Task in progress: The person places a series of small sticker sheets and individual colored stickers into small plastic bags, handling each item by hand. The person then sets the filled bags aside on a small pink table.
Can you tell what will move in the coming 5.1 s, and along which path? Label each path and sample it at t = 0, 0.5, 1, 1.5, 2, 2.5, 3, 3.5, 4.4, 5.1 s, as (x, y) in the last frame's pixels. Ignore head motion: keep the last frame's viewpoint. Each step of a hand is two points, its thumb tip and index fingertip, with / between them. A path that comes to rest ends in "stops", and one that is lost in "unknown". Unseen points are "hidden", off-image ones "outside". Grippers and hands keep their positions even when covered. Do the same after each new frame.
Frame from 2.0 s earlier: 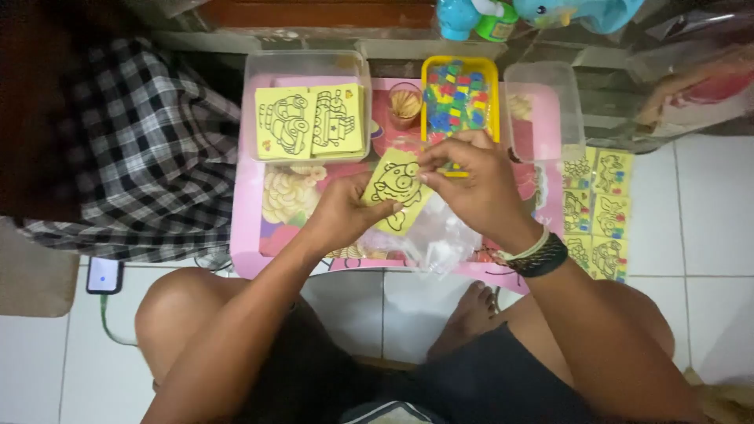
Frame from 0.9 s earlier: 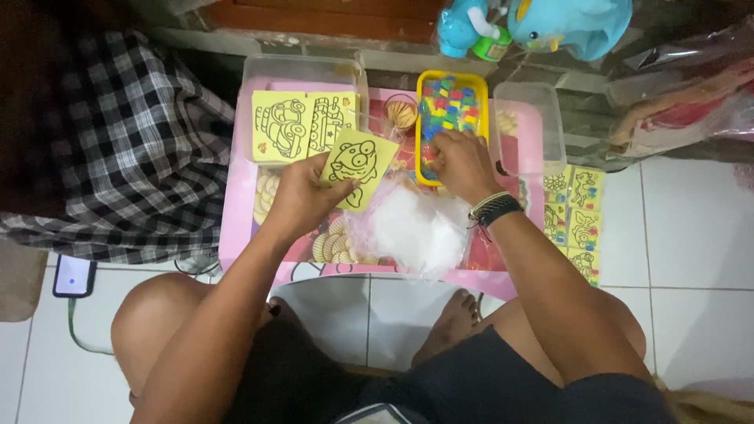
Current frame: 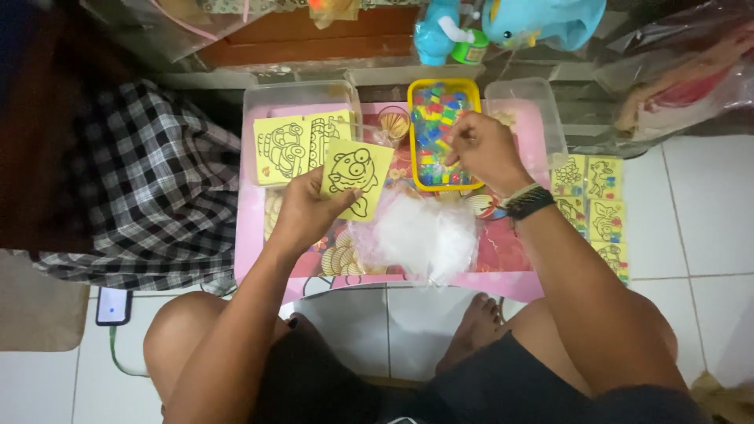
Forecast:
yellow fish card in clear bag: (355, 179) (371, 191) (381, 202) (372, 202) (380, 200) (383, 192) (374, 193) (372, 198) (376, 201) (380, 220)
small multicolored packet: (449, 159) hidden hidden hidden (431, 158) (396, 179) (387, 189) (383, 205) (381, 221) (380, 241)
left hand: (358, 197)/(352, 187) (370, 210)/(366, 196) (377, 224)/(373, 206) (370, 223)/(367, 209) (377, 223)/(373, 208) (388, 210)/(382, 202) (377, 210)/(373, 203) (381, 206)/(379, 211) (371, 208)/(372, 213) (378, 220)/(376, 220)
right hand: (449, 141)/(447, 140) (415, 204)/(410, 203) (404, 200)/(398, 201) (411, 196)/(403, 200) (442, 152)/(439, 148) (402, 169)/(393, 150) (396, 173)/(390, 171) (390, 175)/(379, 170) (404, 163)/(399, 153) (385, 189)/(393, 180)

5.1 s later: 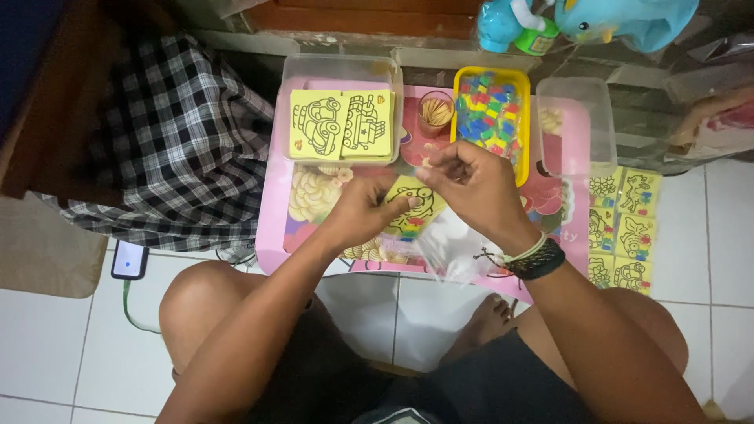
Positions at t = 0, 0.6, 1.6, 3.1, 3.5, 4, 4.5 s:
yellow fish card in clear bag: (412, 206) (413, 200) (414, 209) (414, 191) stops
small multicolored packet: (410, 227) (415, 222) (427, 222) (430, 213) stops
left hand: (410, 205)/(408, 205) (413, 197)/(415, 198) (412, 178)/(414, 178) (388, 173)/(405, 179) (389, 169)/(398, 149) (391, 169)/(401, 147) (402, 177)/(409, 148)
right hand: (423, 174)/(432, 166) (445, 163)/(461, 125) (434, 170)/(431, 176) (439, 167)/(438, 144) (445, 168)/(469, 123) (450, 162)/(467, 129) (447, 174)/(452, 147)

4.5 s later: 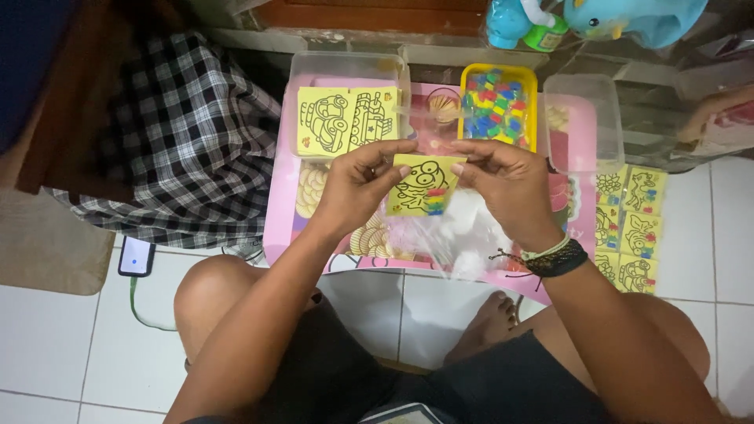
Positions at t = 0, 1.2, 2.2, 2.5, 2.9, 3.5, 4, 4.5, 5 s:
yellow fish card in clear bag: (422, 185) (429, 178) (749, 238) (647, 235) (597, 182) (605, 183) hidden hidden hidden
small multicolored packet: (435, 201) (447, 196) outside (652, 251) (605, 196) hidden hidden hidden hidden
small clear plastic bag: hidden hidden hidden hidden hidden hidden hidden (476, 223) (453, 225)
left hand: (406, 172)/(413, 143) (401, 168)/(403, 156) (406, 169)/(407, 159) (370, 171)/(373, 164) (363, 161)/(362, 164) (368, 165)/(369, 159) (387, 158)/(390, 149) (345, 183)/(352, 171) (395, 245)/(401, 222)
right hand: (451, 168)/(456, 142) (450, 167)/(454, 155) outside (666, 242)/(674, 238) (615, 185)/(622, 182) (617, 200)/(620, 193) (589, 202)/(580, 184) (470, 229)/(482, 213) (477, 204)/(472, 203)

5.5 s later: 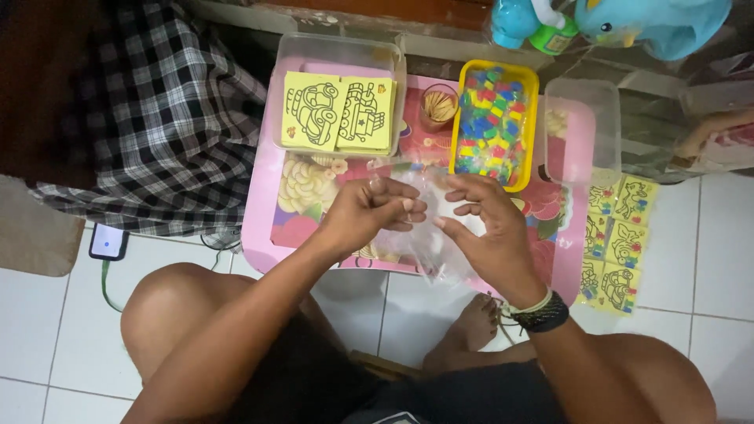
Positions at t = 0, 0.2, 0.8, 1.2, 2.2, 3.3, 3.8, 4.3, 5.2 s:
yellow car card: (311, 111) (311, 111) (311, 111) (311, 111) (462, 90) (490, 139) (450, 173) (405, 222) (389, 183)
small clear plastic bag: (426, 212) (430, 217) (427, 229) (393, 198) (334, 162) (414, 190) (412, 210) (412, 207) (399, 160)
left hand: (408, 205)/(415, 194) (418, 223)/(422, 210) (418, 228)/(428, 211) (380, 186)/(387, 170) (326, 137)/(334, 128) (416, 209)/(424, 189) (414, 214)/(415, 198) (415, 215)/(410, 212) (388, 189)/(387, 181)
right hand: (434, 221)/(446, 179) (423, 226)/(428, 181) (443, 220)/(441, 213) (444, 158)/(445, 133) (526, 106)/(536, 96) (522, 147)/(526, 132) (484, 163)/(489, 140) (435, 214)/(433, 195) (503, 154)/(501, 142)

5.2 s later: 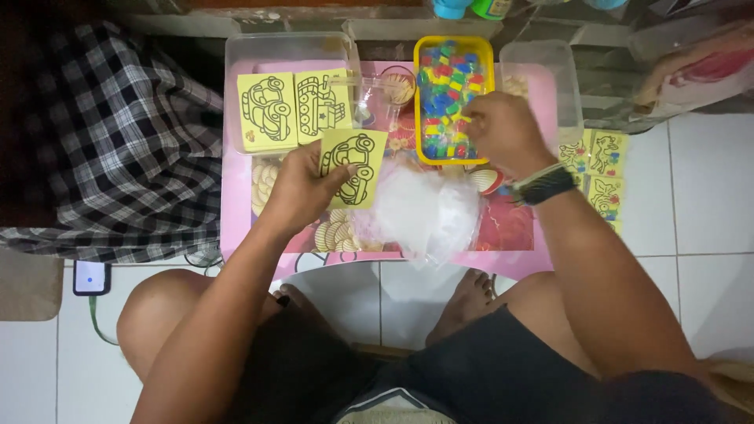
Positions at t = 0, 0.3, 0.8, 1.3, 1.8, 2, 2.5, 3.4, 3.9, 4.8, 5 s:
yellow car card: (351, 168) (344, 167) (348, 167) (372, 181) (385, 180) (385, 181) (380, 183) (307, 129) (289, 124) (378, 166) (385, 167)
small clear plastic bag: (359, 144) (353, 142) (358, 139) (383, 162) (394, 163) (392, 168) (387, 169) (316, 109) (314, 98) (388, 147) (396, 147)
small multicolored packet: hidden hidden (484, 121) (461, 131) (429, 146) (409, 165) (383, 179) (321, 128) (315, 126) (380, 173) (388, 176)
left hand: (352, 174)/(351, 167) (347, 172)/(345, 165) (351, 176)/(347, 166) (370, 194)/(370, 177) (378, 197)/(379, 175) (378, 198)/(380, 176) (379, 199)/(382, 180) (316, 140)/(309, 121) (307, 136)/(301, 122) (365, 179)/(367, 158) (372, 180)/(374, 151)
right hand: (466, 125)/(463, 114) (452, 141)/(460, 113) (489, 111)/(486, 103) (405, 172)/(407, 174) (444, 134)/(444, 131) (421, 154)/(421, 149) (414, 158)/(403, 155) (391, 83)/(393, 81) (404, 77)/(401, 76) (419, 175)/(416, 174) (420, 181)/(417, 181)

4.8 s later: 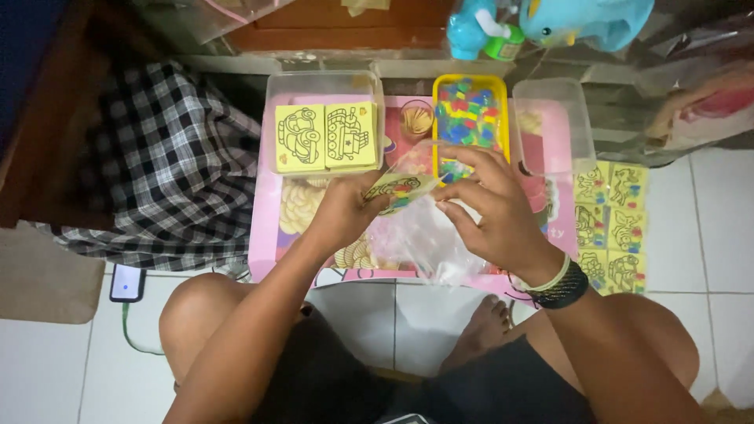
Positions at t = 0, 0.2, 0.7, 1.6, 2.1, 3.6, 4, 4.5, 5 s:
yellow car card: (401, 191) (404, 192) (411, 193) (410, 209) (408, 207) (402, 195) (413, 212) (412, 206) (404, 199)
small clear plastic bag: (410, 174) (417, 175) (419, 181) (418, 194) (414, 197) (405, 192) (414, 204) (413, 186) (406, 181)
small multicolored packet: (402, 198) (410, 201) (413, 200) (421, 215) (419, 211) hidden (427, 230) (419, 232) (408, 224)
wooden toothpick: (438, 186) (432, 190) (460, 166) hidden hidden hidden hidden hidden hidden
left hand: (388, 204)/(391, 185) (394, 205)/(397, 179) (398, 209)/(401, 188) (411, 222)/(412, 209) (407, 217)/(409, 203) (413, 214)/(413, 178) (397, 186)/(404, 182) (395, 184)/(368, 121) (392, 185)/(395, 160)
right hand: (437, 199)/(435, 198) (438, 205)/(435, 205) (468, 160)/(462, 161) (434, 188)/(424, 184) (438, 179)/(418, 178) (440, 186)/(439, 182) (435, 181)/(431, 183) (450, 158)/(444, 175) (447, 162)/(469, 118)

